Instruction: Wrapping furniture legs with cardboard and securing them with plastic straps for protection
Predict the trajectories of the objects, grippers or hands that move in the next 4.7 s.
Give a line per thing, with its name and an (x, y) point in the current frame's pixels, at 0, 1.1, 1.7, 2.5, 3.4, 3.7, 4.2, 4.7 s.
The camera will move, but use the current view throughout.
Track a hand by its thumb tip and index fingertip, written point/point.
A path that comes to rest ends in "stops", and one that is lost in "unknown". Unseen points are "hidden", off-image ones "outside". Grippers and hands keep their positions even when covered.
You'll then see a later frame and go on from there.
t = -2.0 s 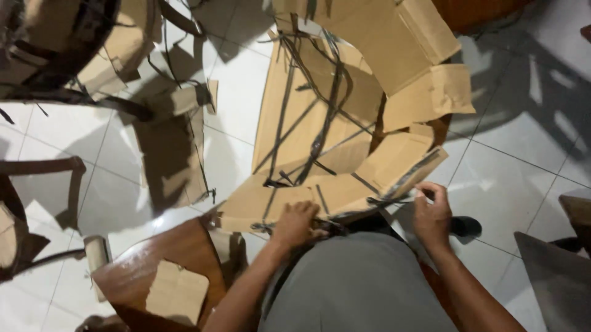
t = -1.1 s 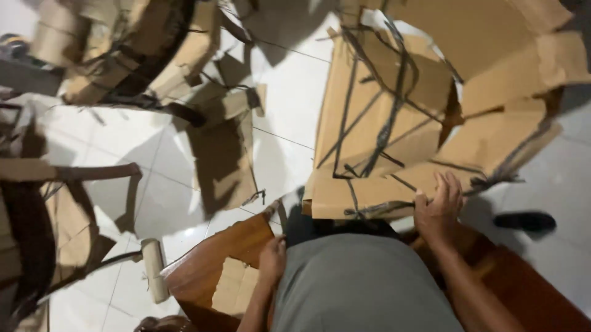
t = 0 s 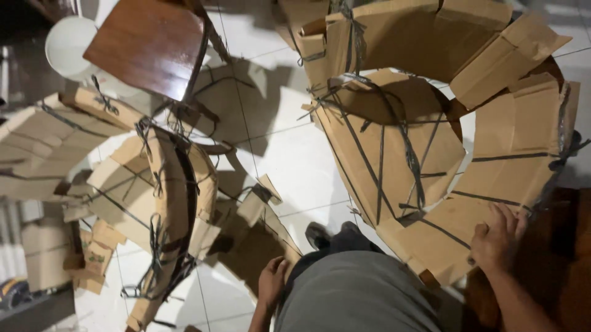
black plastic strap: hidden (349, 76) (383, 27) (374, 27) (421, 99) (439, 71) (346, 79) (328, 69)
left hand: (286, 261)/(285, 258) (328, 31)/outside (336, 32)/(356, 15) (370, 14)/(378, 1) (371, 13)/(370, 4) (372, 9)/(374, 1) (342, 28)/(358, 18) (347, 40)/(331, 47)
right hand: (489, 228)/(493, 206) (353, 82)/(356, 89) (365, 25)/(362, 36) (374, 27)/(370, 30) (425, 115)/(419, 113) (492, 110)/(480, 109) (362, 94)/(368, 94) (341, 89)/(339, 85)

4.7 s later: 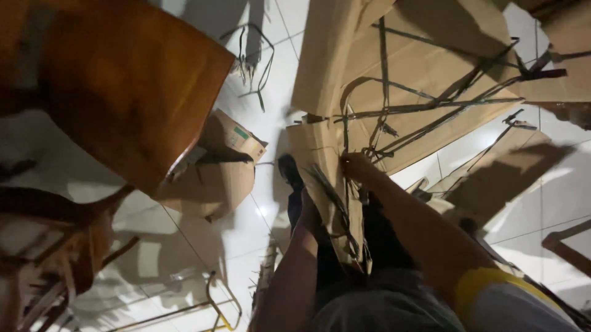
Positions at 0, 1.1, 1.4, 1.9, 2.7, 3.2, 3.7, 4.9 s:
black plastic strap: (334, 180) (334, 194) (339, 193) (334, 201) (368, 176) (360, 183) (334, 188) (337, 181)
left hand: (307, 169)/(306, 179) (323, 195)/(321, 185) (337, 197)/(335, 190) (325, 209)/(326, 194) (363, 212)/(357, 195) (325, 207)/(327, 196) (330, 189)/(331, 185) (333, 202)/(327, 199)
right hand: (346, 154)/(339, 156) (347, 196)/(355, 195) (354, 208)/(357, 208) (340, 203)/(344, 209) (327, 205)/(330, 203) (324, 206)/(331, 210) (346, 201)/(352, 205) (330, 207)/(334, 198)

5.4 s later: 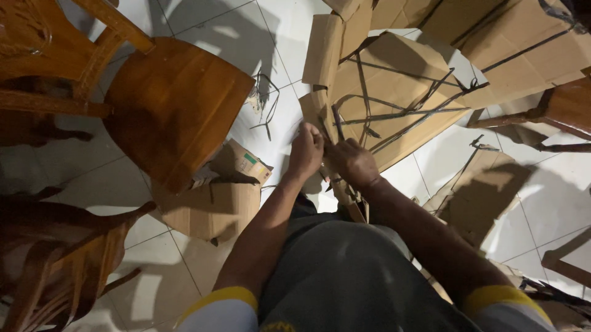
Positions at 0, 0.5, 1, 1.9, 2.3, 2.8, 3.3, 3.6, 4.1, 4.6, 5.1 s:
black plastic strap: (332, 134) (326, 146) (336, 148) (347, 145) (331, 145) (326, 143) (316, 129) (323, 131) (320, 130) (326, 137) (323, 148)
left hand: (318, 135)/(315, 134) (332, 162)/(326, 164) (321, 159)/(317, 164) (331, 148)/(333, 148) (337, 152)/(332, 149) (336, 151)/(332, 148) (335, 138)/(322, 139) (330, 147)/(318, 124) (331, 158)/(329, 124) (332, 164)/(330, 143) (324, 157)/(324, 157)
right hand: (329, 152)/(331, 157) (331, 153)/(334, 151) (354, 143)/(356, 146) (373, 132)/(373, 143) (326, 141)/(335, 143) (335, 138)/(331, 131) (335, 142)/(338, 137) (333, 140)/(335, 135) (331, 151)/(334, 151) (334, 149)/(338, 151) (331, 151)/(333, 150)

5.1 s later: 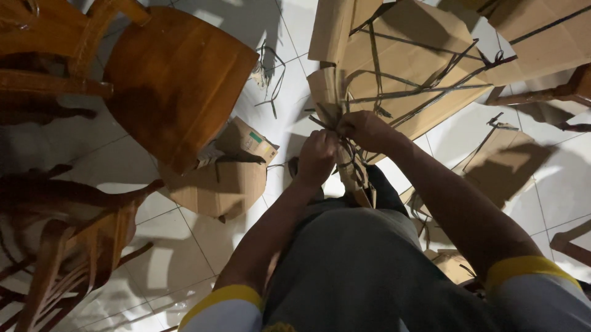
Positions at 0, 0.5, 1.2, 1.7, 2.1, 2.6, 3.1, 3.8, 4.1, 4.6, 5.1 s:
black plastic strap: hidden hidden (415, 69) (379, 93) (382, 72) (457, 49) (447, 135) (402, 90) (374, 93) (340, 116) (346, 108)
left hand: (331, 139)/(331, 139) (328, 152)/(326, 149) (328, 96)/(319, 95) (332, 104)/(324, 109) (334, 100)/(324, 103) (333, 98)/(326, 97) (268, 119)/(273, 135) (261, 98)/(271, 114) (282, 87)/(288, 101) (294, 137)/(292, 138) (292, 121)/(294, 121)
right hand: (339, 132)/(340, 131) (341, 121)/(347, 127) (341, 138)/(340, 111) (342, 105)/(351, 98) (374, 80)/(374, 78) (452, 74)/(449, 64) (446, 149)/(448, 139) (400, 107)/(401, 101) (369, 106)/(366, 100) (335, 124)/(331, 125) (350, 134)/(350, 135)

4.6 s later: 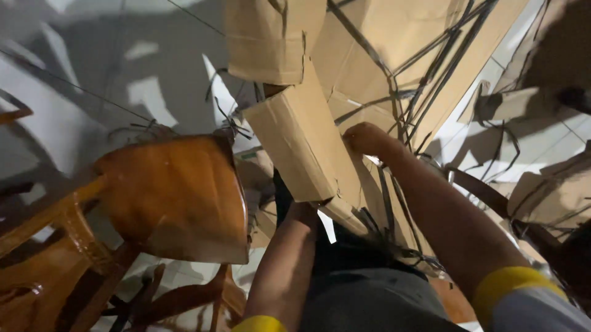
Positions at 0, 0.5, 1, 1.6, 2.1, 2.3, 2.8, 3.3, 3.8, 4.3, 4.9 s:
black plastic strap: (356, 143) (362, 150) (322, 252) (340, 277) (354, 273) (364, 265) (367, 255) (349, 256) (353, 262) (358, 248) (345, 257)
left hand: (318, 186)/(317, 183) (309, 186)/(309, 181) (315, 246)/(315, 245) (355, 257)/(363, 244) (359, 238)/(355, 229) (353, 247)/(346, 249) (337, 237)/(335, 251) (337, 239)/(338, 234) (342, 252)/(343, 245) (353, 230)/(350, 231) (328, 228)/(335, 227)
right hand: (352, 139)/(347, 139) (380, 160)/(380, 159) (360, 229)/(372, 229) (343, 257)/(354, 245) (360, 269)/(357, 257) (375, 264)/(354, 252) (365, 247)/(372, 242) (364, 242)/(376, 234) (361, 235)/(375, 243) (355, 238)/(368, 231) (358, 249)/(372, 238)

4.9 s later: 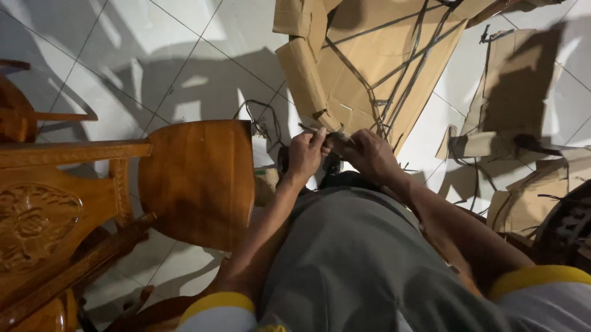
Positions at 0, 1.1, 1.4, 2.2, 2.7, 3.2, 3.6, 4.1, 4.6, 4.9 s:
black plastic strap: (332, 136) (337, 142) (342, 137) (333, 137) (332, 145) (335, 142) (343, 136) (344, 133) (353, 122) (347, 121)
left hand: (323, 130)/(328, 139) (328, 139)/(335, 148) (329, 140)/(333, 150) (330, 133)/(327, 147) (322, 130)/(320, 130) (348, 157)/(335, 152) (335, 158)/(328, 165) (323, 146)/(327, 157) (325, 131)/(329, 146) (347, 142)/(345, 136)
right hand: (343, 152)/(353, 143) (347, 149)/(353, 147) (365, 150)/(357, 124) (339, 151)/(341, 147) (342, 158)/(347, 156) (343, 146)/(348, 143) (356, 130)/(359, 131) (360, 106)/(356, 112) (375, 91)/(373, 104) (349, 114)/(349, 111)

